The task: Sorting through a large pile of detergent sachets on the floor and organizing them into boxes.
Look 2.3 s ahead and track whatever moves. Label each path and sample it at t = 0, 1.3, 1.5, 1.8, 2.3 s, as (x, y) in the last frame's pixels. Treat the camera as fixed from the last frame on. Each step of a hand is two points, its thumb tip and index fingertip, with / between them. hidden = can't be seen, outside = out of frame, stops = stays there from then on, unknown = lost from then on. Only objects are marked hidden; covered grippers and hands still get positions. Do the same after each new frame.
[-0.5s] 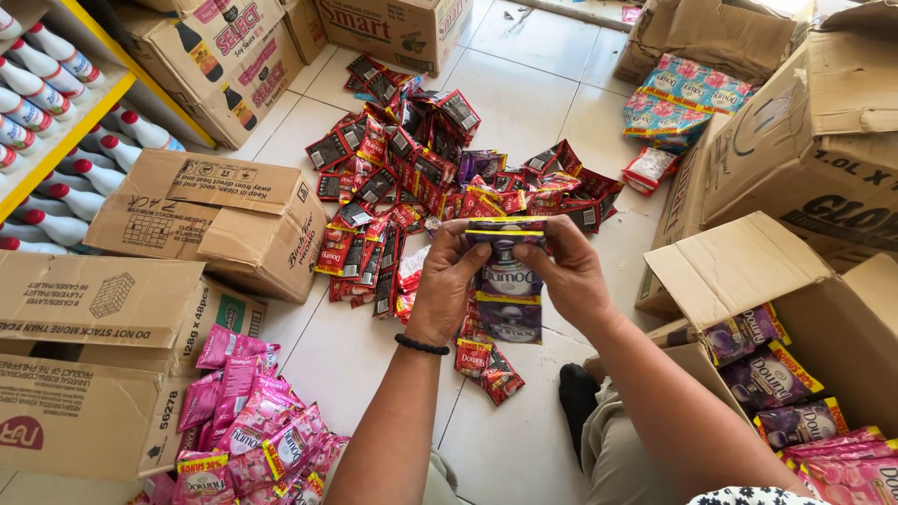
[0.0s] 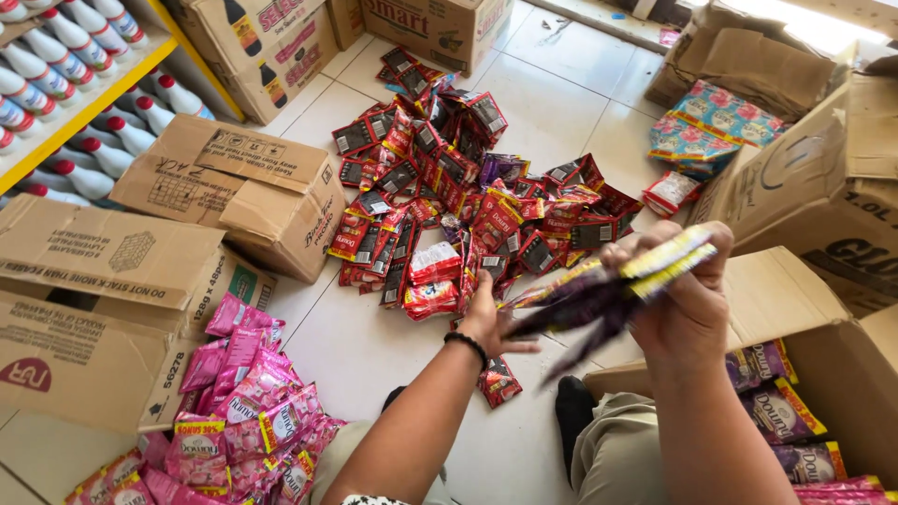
strip of purple Downy sachets: (617, 292) (529, 265) (533, 265) (536, 273) (555, 277)
left hand: (482, 266)/(511, 294) (497, 235)/(542, 238) (506, 240)/(535, 234) (480, 229)/(489, 239) (559, 296)/(545, 263)
right hand: (669, 268)/(697, 242) (565, 260)/(575, 242) (559, 258)/(564, 243) (561, 263)/(572, 252) (600, 228)/(605, 234)

